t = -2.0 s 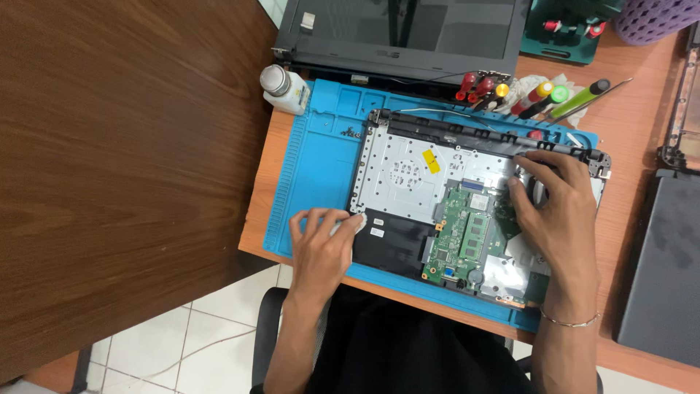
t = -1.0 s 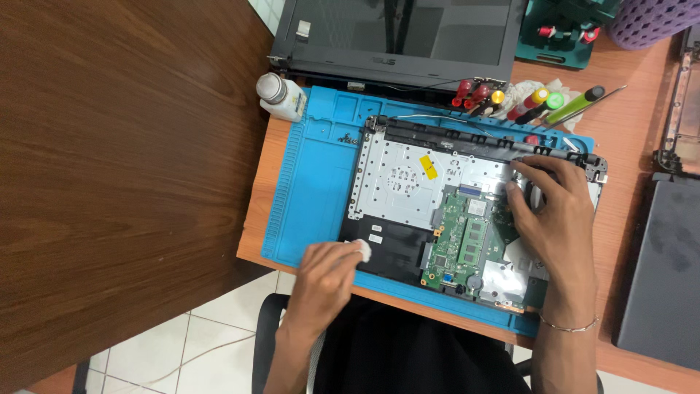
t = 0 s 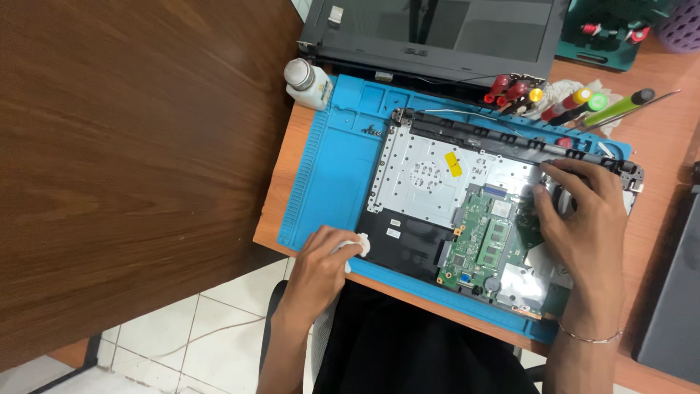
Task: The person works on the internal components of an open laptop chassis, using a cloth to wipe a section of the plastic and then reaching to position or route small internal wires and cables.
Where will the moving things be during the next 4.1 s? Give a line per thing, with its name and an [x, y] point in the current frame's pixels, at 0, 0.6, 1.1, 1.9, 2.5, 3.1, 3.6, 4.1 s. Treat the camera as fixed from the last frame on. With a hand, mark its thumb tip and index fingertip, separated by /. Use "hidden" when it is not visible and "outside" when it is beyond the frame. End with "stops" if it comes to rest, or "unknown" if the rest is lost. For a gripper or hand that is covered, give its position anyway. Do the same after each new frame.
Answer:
white wiping cloth: [359, 246] [353, 239] [343, 255] [357, 246] [357, 247] [334, 245] [345, 247] [342, 254]
left hand: [343, 254]/[360, 247] [341, 244]/[358, 232] [328, 257]/[346, 249] [348, 261]/[356, 247] [351, 264]/[364, 245] [331, 257]/[341, 241] [342, 264]/[353, 250] [341, 265]/[351, 254]

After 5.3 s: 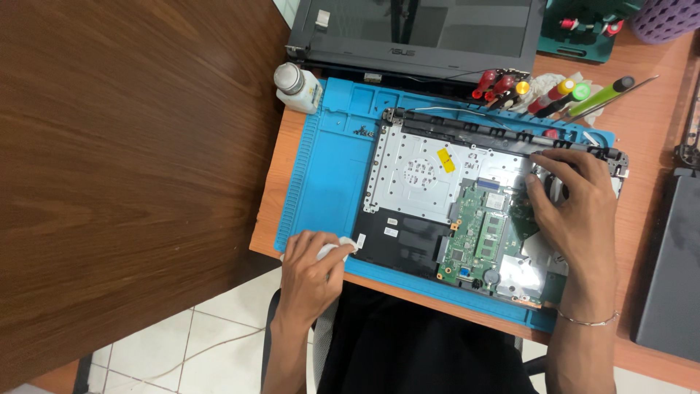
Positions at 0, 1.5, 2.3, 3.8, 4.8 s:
white wiping cloth: [340, 246] [341, 263] [360, 267] [404, 241] [378, 187]
left hand: [338, 255]/[350, 247] [334, 268]/[342, 260] [354, 277]/[366, 266] [390, 260]/[398, 246] [371, 192]/[366, 173]
right hand: [532, 179]/[537, 163] [532, 177]/[538, 162] [533, 179]/[539, 163] [539, 189]/[545, 167] [553, 240]/[570, 210]

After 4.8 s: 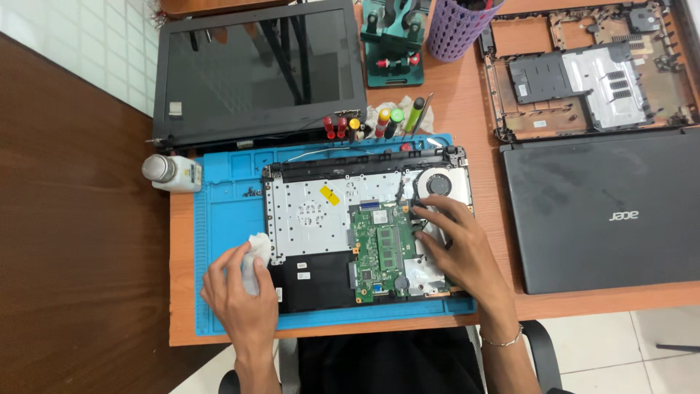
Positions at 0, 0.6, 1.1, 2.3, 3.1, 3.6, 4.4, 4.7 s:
white wiping cloth: [256, 258] [248, 248] [249, 285] stops
black and silver access panel: [580, 83] [580, 83] [580, 83] [580, 83] [600, 65] [610, 143] [583, 189] [588, 223]
left hand: [260, 261]/[248, 247] [247, 252]/[245, 236] [353, 220]/[351, 228] [492, 138]/[485, 118] [527, 94]/[512, 61] [533, 154]/[522, 125] [519, 190]/[509, 169] [502, 156]/[493, 144]
right hand: [417, 237]/[415, 209] [429, 229]/[426, 203] [467, 216]/[464, 207] [637, 118]/[646, 100] [653, 106]/[653, 81] [675, 188]/[668, 163] [660, 219]/[645, 204] [684, 179]/[680, 164]

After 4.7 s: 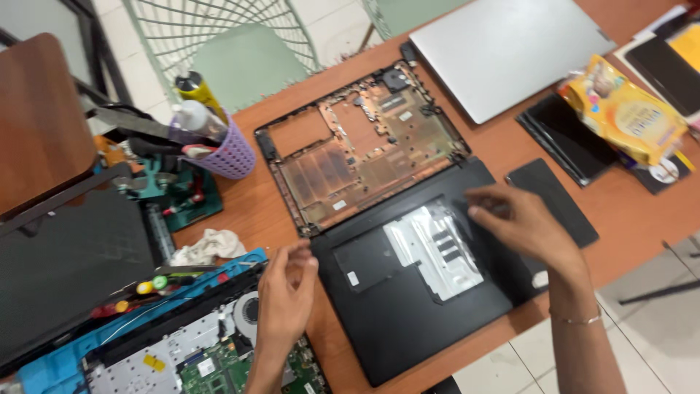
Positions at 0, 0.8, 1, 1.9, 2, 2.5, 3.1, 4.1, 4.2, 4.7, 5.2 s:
laptop bottom case with copper lining: [361, 148] [361, 151] [361, 145] [341, 242] [333, 251] [288, 264] [210, 315] [288, 370] [290, 369] [287, 369] [254, 287]
left hand: [312, 260]/[307, 247] [297, 217]/[277, 188] [296, 218]/[276, 187] [237, 351]/[214, 315] [227, 364]/[203, 329] outside outside outside outside outside outside
right hand: [473, 212]/[471, 195] [458, 142]/[455, 125] [464, 139]/[460, 121] [468, 250]/[463, 220] [464, 261]/[461, 228] [430, 295]/[424, 260] [335, 318]/[315, 282] [336, 319]/[327, 289] [332, 323]/[327, 287] [330, 317]/[322, 288] [340, 286]/[338, 250]

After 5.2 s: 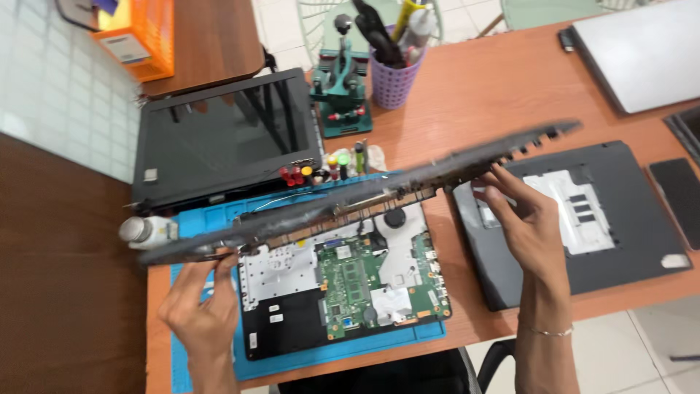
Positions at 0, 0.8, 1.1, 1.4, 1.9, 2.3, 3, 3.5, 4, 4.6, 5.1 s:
laptop bottom case with copper lining: [366, 199] [490, 224] [491, 221] [489, 217] [505, 232] stops
thin white wire: [284, 199] [284, 199] [284, 199] [284, 199] [284, 199] [284, 199] [284, 199] [284, 199] [210, 213] [201, 216] [204, 219]
left hand: [227, 255]/[222, 248] [439, 228]/[428, 245] [456, 221]/[442, 240] [455, 218]/[445, 236] [443, 216]/[433, 236] [368, 224]/[365, 227] [206, 260]/[208, 261] [194, 231]/[208, 216] [195, 233]/[214, 219] [193, 229]/[207, 218] [194, 230]/[208, 220]
right hand: [488, 190]/[489, 161] [649, 206]/[643, 194] [641, 193]/[636, 183] [639, 186]/[636, 174] [641, 184]/[653, 167] [511, 196]/[515, 170] [309, 230]/[307, 204] [247, 238]/[234, 215] [240, 220]/[233, 210] [231, 226]/[230, 223] [234, 224]/[236, 223]

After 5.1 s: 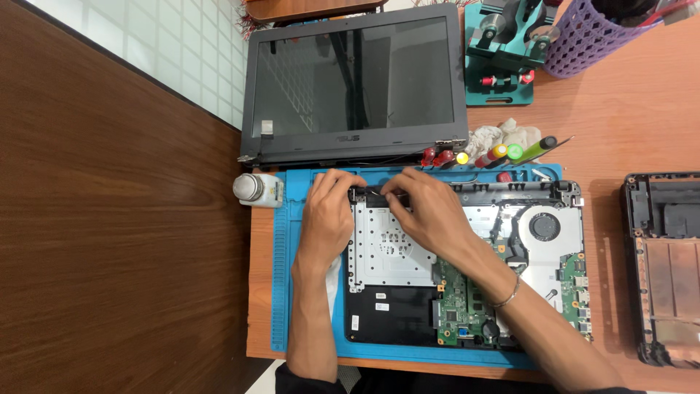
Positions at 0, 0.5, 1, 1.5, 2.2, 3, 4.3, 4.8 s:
thin white wire: [373, 192] [371, 203] [367, 205] [366, 207] [364, 206] [365, 204] [373, 216] [379, 222]
left hand: [343, 192]/[360, 185] [345, 201]/[365, 191] [349, 202]/[367, 192] [349, 194]/[366, 195] [350, 201]/[367, 193] [356, 199]/[372, 192] [349, 199]/[365, 201] [350, 204]/[369, 211]
right hand: [390, 197]/[389, 195] [385, 220]/[380, 210] [381, 230]/[371, 213] [381, 233]/[369, 214] [381, 231]/[368, 211] [382, 232]/[371, 210] [394, 248]/[383, 227] [403, 245]/[392, 230]

